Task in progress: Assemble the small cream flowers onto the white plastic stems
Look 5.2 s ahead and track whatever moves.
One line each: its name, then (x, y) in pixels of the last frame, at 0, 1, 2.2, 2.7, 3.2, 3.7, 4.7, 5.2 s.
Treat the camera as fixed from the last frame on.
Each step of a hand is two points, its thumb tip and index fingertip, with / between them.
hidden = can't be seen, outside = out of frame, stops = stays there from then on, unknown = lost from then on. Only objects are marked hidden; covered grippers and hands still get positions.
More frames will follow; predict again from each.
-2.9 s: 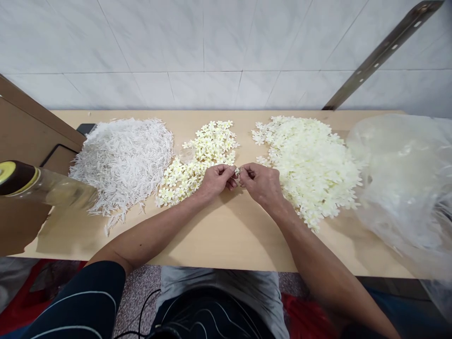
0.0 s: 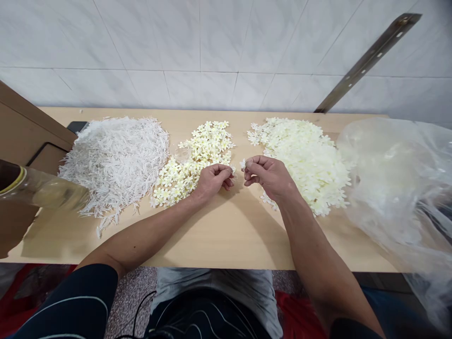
right hand: (245, 163)/(247, 167) (237, 169)/(237, 174) (240, 173)/(237, 177) (236, 170)/(236, 171) (240, 173)/(237, 176) (242, 172)/(239, 174) (238, 170)/(239, 167) (240, 171)/(237, 176)

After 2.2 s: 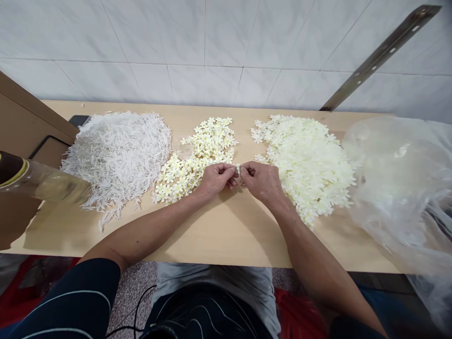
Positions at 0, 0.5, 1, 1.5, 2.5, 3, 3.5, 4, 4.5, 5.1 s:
right hand: (244, 171)/(240, 175) (239, 168)/(240, 168) (244, 170)/(241, 173) (246, 170)/(242, 172) (242, 168)/(243, 165) (244, 169)/(241, 173) (244, 170)/(241, 171) (245, 170)/(241, 172) (256, 158)/(256, 165) (241, 167)/(243, 169)

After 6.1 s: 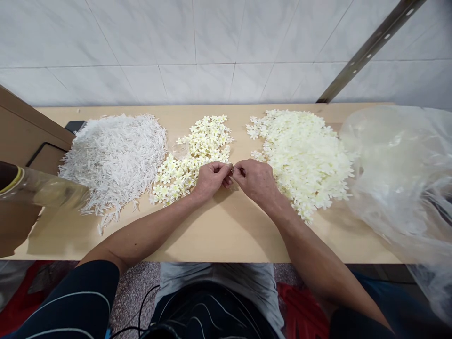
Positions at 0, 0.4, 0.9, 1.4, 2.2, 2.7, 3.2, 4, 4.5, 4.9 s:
small cream flower: hidden hidden (238, 168) (244, 158) hidden hidden hidden hidden hidden hidden
right hand: (239, 168)/(238, 176) (239, 167)/(236, 173) (240, 166)/(238, 171) (245, 161)/(246, 164) (285, 149)/(285, 147) (236, 165)/(235, 168) (239, 167)/(236, 171) (239, 168)/(237, 173) (241, 168)/(238, 174) (240, 165)/(236, 168)

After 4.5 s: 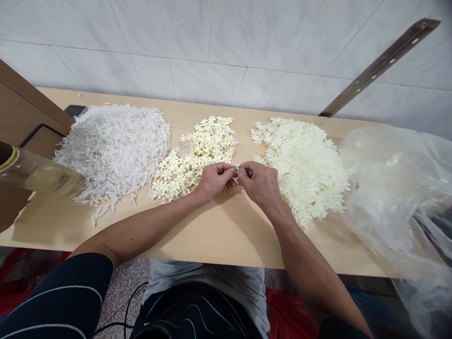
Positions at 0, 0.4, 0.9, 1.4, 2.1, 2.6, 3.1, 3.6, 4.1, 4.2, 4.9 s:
right hand: (244, 171)/(240, 177) (243, 169)/(239, 170) (242, 167)/(239, 169) (242, 169)/(240, 171) (244, 168)/(240, 170) (243, 168)/(240, 170) (243, 170)/(241, 171) (245, 166)/(245, 167) (247, 164)/(255, 167) (247, 165)/(254, 165) (245, 169)/(247, 164)

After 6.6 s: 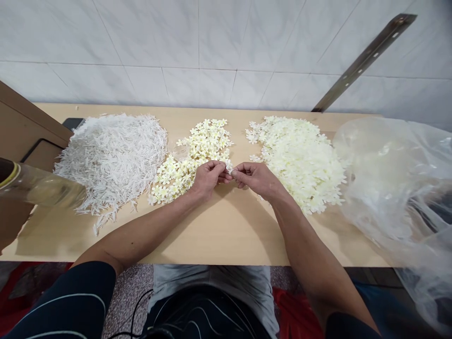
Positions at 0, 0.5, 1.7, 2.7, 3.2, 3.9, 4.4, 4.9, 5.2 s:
small cream flower: (230, 169) (228, 172) (230, 168) (237, 171) (236, 174) (235, 171) (234, 172) (240, 165) (239, 166)
left hand: (229, 163)/(226, 168) (229, 165)/(226, 168) (229, 166)/(227, 169) (238, 170)/(235, 173) (237, 170)/(233, 174) (237, 167)/(234, 173) (235, 165)/(231, 173) (235, 169)/(232, 177) (234, 169)/(231, 177)
right hand: (230, 173)/(233, 178) (229, 174)/(232, 176) (243, 161)/(245, 170) (270, 150)/(265, 154) (235, 173)/(242, 178) (234, 171)/(239, 177) (231, 174)/(238, 179) (239, 163)/(246, 173) (240, 162)/(244, 170)

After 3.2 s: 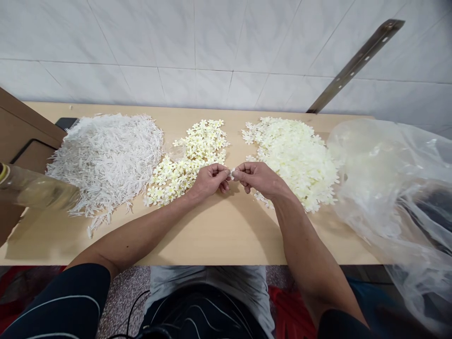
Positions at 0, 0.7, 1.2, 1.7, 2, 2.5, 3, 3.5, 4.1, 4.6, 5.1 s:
small cream flower: (232, 174) (231, 172) (230, 173) (236, 166) (235, 166) (236, 167) (232, 174) (232, 171) hidden hidden hidden
left hand: (233, 170)/(229, 175) (233, 168)/(230, 174) (231, 166)/(227, 174) (231, 170)/(228, 177) (230, 170)/(227, 178) (228, 166)/(225, 173) (234, 170)/(232, 173) (228, 165)/(227, 169) (256, 187)/(254, 190) (291, 168)/(292, 172) (287, 174)/(292, 175)
right hand: (231, 174)/(238, 178) (230, 172)/(235, 178) (227, 175)/(233, 180) (235, 163)/(241, 173) (236, 163)/(239, 170) (234, 164)/(241, 175) (230, 172)/(238, 180) (236, 175)/(240, 177) (315, 152)/(312, 162) (323, 149)/(323, 155) (351, 141)/(347, 140)

